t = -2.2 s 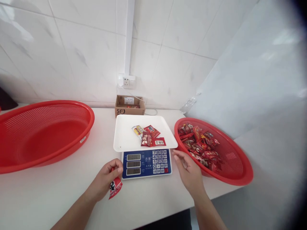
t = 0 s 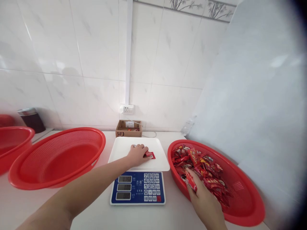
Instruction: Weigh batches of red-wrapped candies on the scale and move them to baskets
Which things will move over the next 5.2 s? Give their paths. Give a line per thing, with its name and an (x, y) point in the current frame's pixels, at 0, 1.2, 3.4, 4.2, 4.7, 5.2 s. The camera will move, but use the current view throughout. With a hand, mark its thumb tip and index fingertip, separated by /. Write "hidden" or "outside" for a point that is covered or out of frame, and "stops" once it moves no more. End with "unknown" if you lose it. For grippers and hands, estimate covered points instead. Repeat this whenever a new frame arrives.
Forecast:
red snack packet with black and white lettering: (191, 181) (191, 183) (144, 152) (138, 152) stops
left hand: (151, 157)/(148, 152) (102, 148)/(100, 137) (104, 177)/(107, 175) unknown
right hand: (191, 183)/(187, 168) (191, 184)/(188, 169) (140, 151)/(142, 146) (177, 157)/(176, 148) (201, 173)/(194, 166) (190, 152)/(187, 147)

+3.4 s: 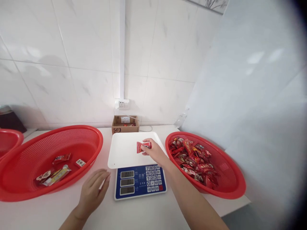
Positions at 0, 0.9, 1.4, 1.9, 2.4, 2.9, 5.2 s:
pink candy packet: hidden hidden hidden (184, 147) (147, 146) (146, 155) (146, 155)
dark red candy bar packet: hidden hidden hidden (187, 139) (150, 137) (151, 143) (149, 151)
right hand: (141, 146)/(142, 141) (176, 149)/(175, 141) (196, 160)/(190, 155) (188, 143)/(185, 138) (151, 142)/(150, 138) (153, 145)/(153, 143) unknown

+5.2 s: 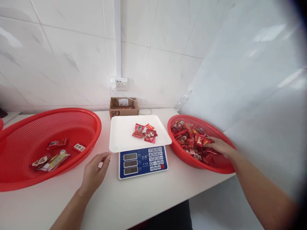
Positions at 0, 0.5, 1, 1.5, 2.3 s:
red candy with gold lettering: hidden (212, 132) (158, 130) (148, 131) (148, 131)
small orange-red candy: hidden hidden (161, 116) (157, 116) (139, 124)

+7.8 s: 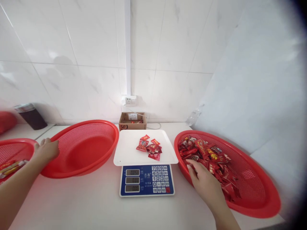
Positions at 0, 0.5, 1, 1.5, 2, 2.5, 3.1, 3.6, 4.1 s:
red snack packet with black and white lettering: (142, 145) (142, 145) (142, 145) (142, 144) (129, 142) (97, 150) stops
pink candy packet: (154, 156) (154, 156) (154, 156) (154, 156) (154, 156) (154, 156) (157, 156) (143, 148) (88, 155)
small orange-red candy: (155, 142) (155, 142) (155, 142) (155, 142) (155, 142) (155, 142) hidden hidden (98, 141)
small orange-red candy: (145, 137) (145, 137) (146, 137) (146, 137) (130, 134) (99, 142) stops
left hand: (58, 146)/(58, 146) (114, 144)/(116, 135) (150, 144)/(149, 139) (146, 142)/(144, 139) (132, 137)/(132, 136) (138, 144)/(136, 132) (164, 148)/(161, 144) (146, 137)/(148, 136) (98, 133)/(97, 134)

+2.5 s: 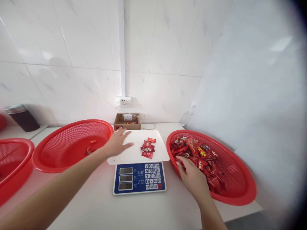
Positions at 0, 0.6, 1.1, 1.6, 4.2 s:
pink candy packet: (147, 155) (150, 155) (137, 147) (82, 154) (82, 154)
small orange-red candy: (152, 140) hidden hidden (92, 141) (92, 139)
left hand: (132, 143)/(130, 132) (156, 146)/(154, 143) (140, 136)/(142, 135) (92, 133)/(91, 135) (105, 168)/(105, 165)
right hand: (180, 162)/(177, 158) (181, 164)/(176, 159) (180, 163)/(176, 159) (184, 161)/(179, 156) (192, 143)/(192, 142)

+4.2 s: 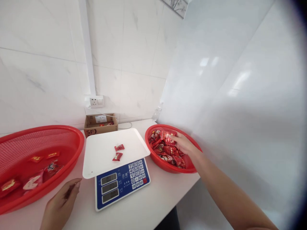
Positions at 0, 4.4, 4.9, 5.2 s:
red packet with gold lettering: (168, 137) (123, 146) stops
left hand: (79, 186)/(79, 182) (84, 187)/(84, 185) stops
right hand: (167, 135)/(166, 134) (174, 156)/(174, 153) unknown

